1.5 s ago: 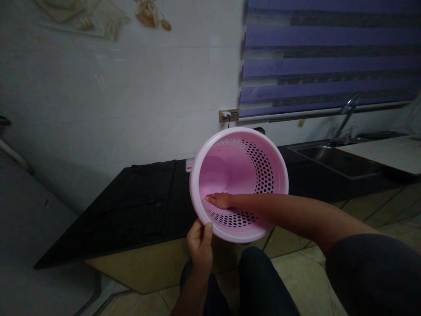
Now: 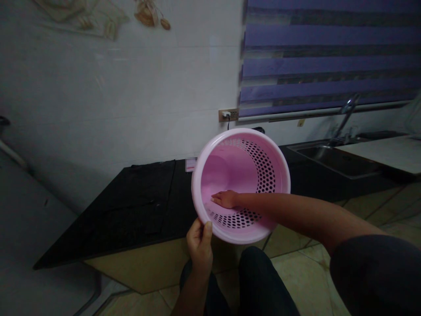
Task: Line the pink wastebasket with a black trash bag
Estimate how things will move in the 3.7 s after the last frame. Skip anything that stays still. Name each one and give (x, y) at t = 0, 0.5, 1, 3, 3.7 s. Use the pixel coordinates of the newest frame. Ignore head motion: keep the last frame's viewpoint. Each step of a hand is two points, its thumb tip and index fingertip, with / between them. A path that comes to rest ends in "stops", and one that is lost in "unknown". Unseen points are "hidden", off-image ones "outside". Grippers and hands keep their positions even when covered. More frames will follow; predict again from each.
left hand: (209, 220)/(211, 215) (210, 219)/(212, 215) (206, 216)/(208, 210) (220, 222)/(214, 213) (216, 221)/(219, 220)

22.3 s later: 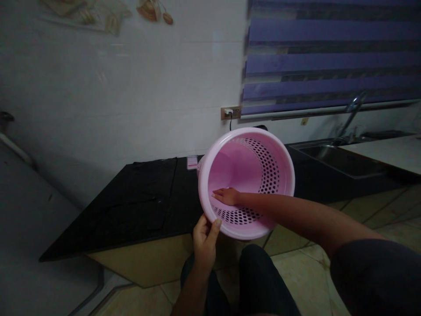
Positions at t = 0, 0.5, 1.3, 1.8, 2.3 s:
left hand: (218, 216)/(218, 209) (218, 218)/(211, 203) (213, 217)/(214, 213) (209, 217)/(211, 212) (219, 222)/(212, 207)

